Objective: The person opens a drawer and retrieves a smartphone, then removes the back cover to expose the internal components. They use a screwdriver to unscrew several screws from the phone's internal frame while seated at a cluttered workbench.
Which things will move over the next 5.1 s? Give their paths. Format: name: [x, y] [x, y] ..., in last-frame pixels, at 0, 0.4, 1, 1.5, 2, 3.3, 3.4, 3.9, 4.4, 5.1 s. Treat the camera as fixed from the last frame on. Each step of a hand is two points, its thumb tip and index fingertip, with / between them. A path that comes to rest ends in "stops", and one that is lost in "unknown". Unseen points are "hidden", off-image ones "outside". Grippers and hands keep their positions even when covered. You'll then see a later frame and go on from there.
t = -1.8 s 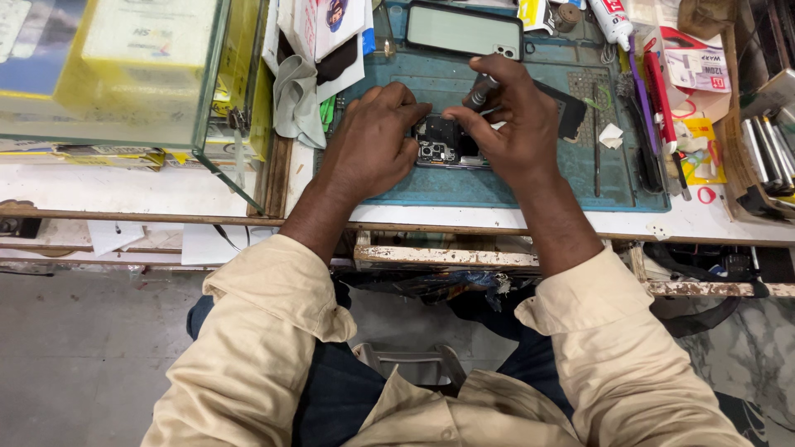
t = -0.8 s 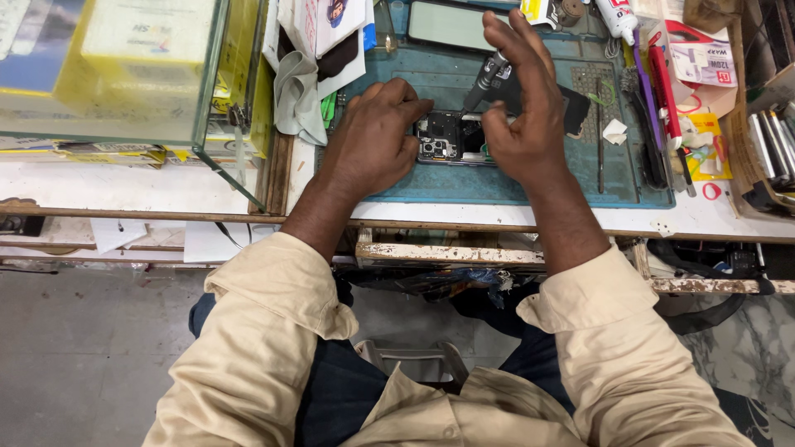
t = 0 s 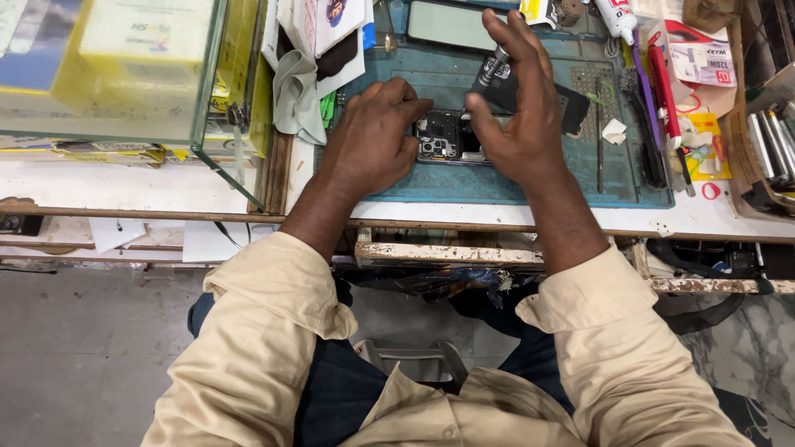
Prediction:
grey precision screwdriver: [484, 79] [481, 83] [482, 85] [533, 61] [590, 59] [496, 79] [496, 80] [485, 85] [495, 80] [497, 79]
left hand: [407, 138]/[425, 103] [406, 137]/[426, 104] [407, 138]/[425, 104] [406, 138]/[426, 102] [407, 140]/[427, 105] [447, 185]/[436, 112] stops
right hand: [472, 96]/[492, 28] [502, 110]/[487, 35] [475, 108]/[492, 39] [514, 80]/[582, 14] [573, 57]/[591, 46] [477, 94]/[505, 36] [476, 94]/[504, 36] [466, 98]/[476, 45] [491, 88]/[496, 30] [486, 89]/[502, 29]

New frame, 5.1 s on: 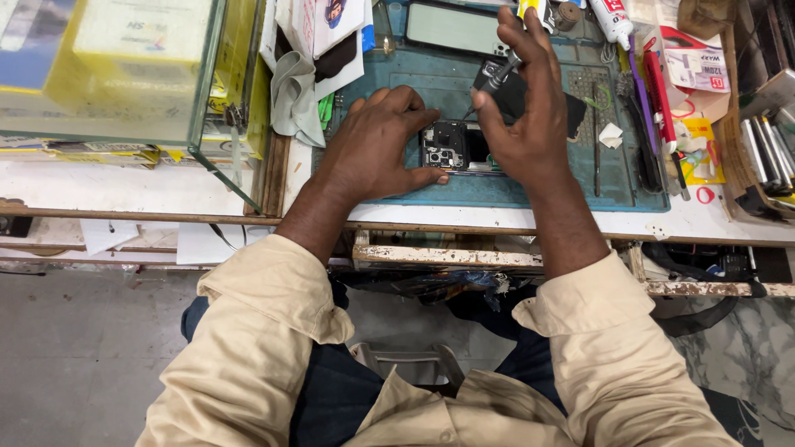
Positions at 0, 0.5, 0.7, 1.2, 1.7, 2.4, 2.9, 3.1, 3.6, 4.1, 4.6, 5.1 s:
grey precision screwdriver: [496, 82] [495, 82] [492, 82] [558, 59] [586, 64] [511, 86] [494, 116] [492, 116] [486, 124] [496, 116] [497, 122] [487, 132]
right hand: [484, 92]/[501, 33] [480, 95]/[503, 38] [474, 98]/[510, 31] [531, 72]/[566, 26] [570, 57]/[586, 50] [499, 101]/[548, 35] [472, 133]/[496, 77] [468, 130]/[495, 77] [462, 144]/[486, 89] [472, 130]/[503, 74] [469, 136]/[504, 77] [464, 145]/[484, 94]

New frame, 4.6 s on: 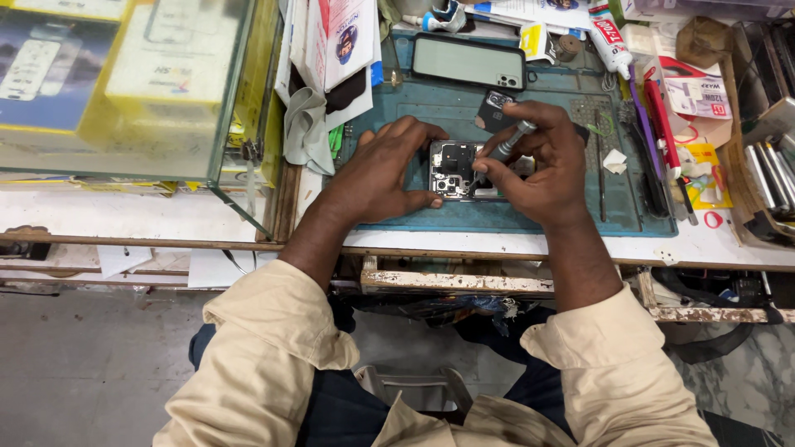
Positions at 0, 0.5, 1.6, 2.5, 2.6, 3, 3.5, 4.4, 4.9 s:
grey precision screwdriver: [502, 150] [493, 160] [494, 165] [492, 167] [491, 168] [480, 173] [494, 166] [507, 160] [500, 163]
right hand: [475, 164]/[508, 108] [471, 172]/[489, 124] [467, 178]/[488, 122] [512, 170]/[488, 119] [500, 169]/[493, 121] [483, 173]/[485, 133] [496, 162]/[505, 118] [516, 152]/[529, 118] [505, 157]/[514, 119]

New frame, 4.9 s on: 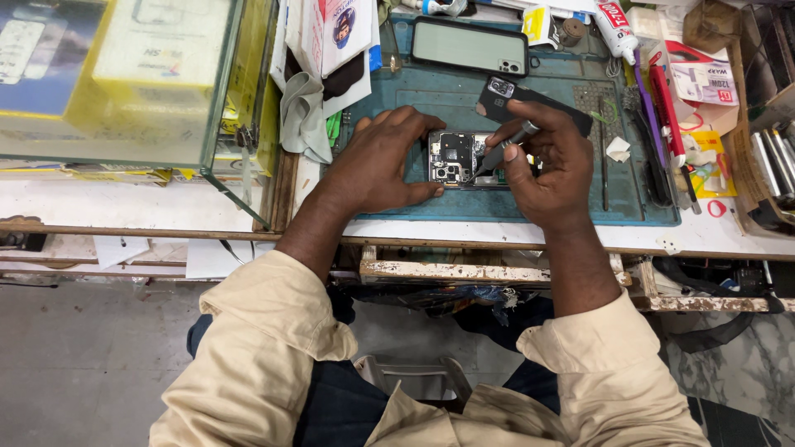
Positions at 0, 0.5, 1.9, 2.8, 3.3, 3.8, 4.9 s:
grey precision screwdriver: [501, 150] [499, 151] [607, 81] [606, 70] [501, 153] [490, 157] [488, 158]
right hand: [506, 144]/[516, 104] [505, 145]/[515, 105] [578, 82]/[668, 38] [588, 66]/[597, 61] [469, 168]/[523, 106] [471, 166]/[496, 118] [479, 168]/[492, 119]

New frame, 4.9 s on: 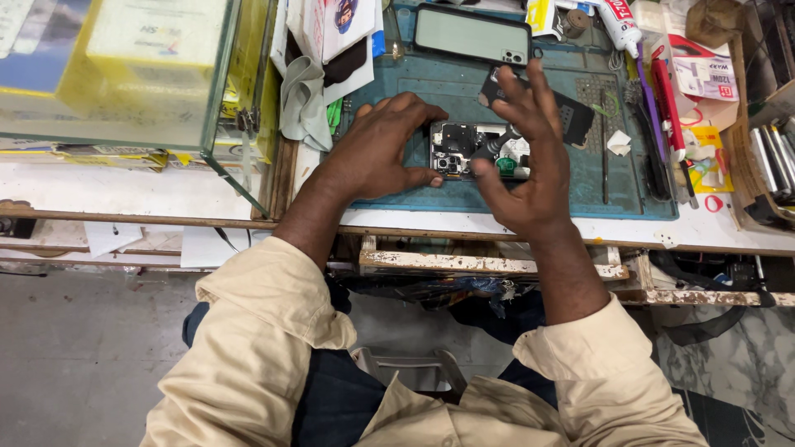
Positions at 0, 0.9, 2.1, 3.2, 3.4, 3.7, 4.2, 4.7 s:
grey precision screwdriver: [489, 148] [487, 148] [528, 123] [590, 89] [497, 145] [484, 150] [484, 149] [477, 152]
right hand: [480, 158]/[495, 108] [512, 156]/[492, 99] [509, 126]/[581, 61] [557, 88]/[611, 59] [469, 157]/[515, 105] [461, 163]/[491, 118] [460, 162]/[490, 116] [463, 166]/[481, 124]

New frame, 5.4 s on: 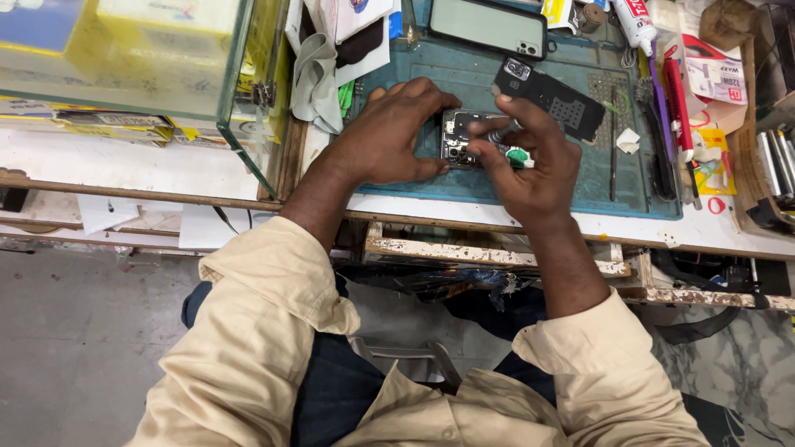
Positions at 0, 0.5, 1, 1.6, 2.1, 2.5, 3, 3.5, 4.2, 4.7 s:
right hand: [472, 139]/[497, 96] [484, 151]/[503, 103] [461, 166]/[493, 107] [491, 144]/[499, 96] [497, 147]/[500, 97] [498, 153]/[498, 96] [493, 146]/[498, 93] [472, 149]/[513, 75] [472, 152]/[509, 83] [479, 143]/[526, 75]

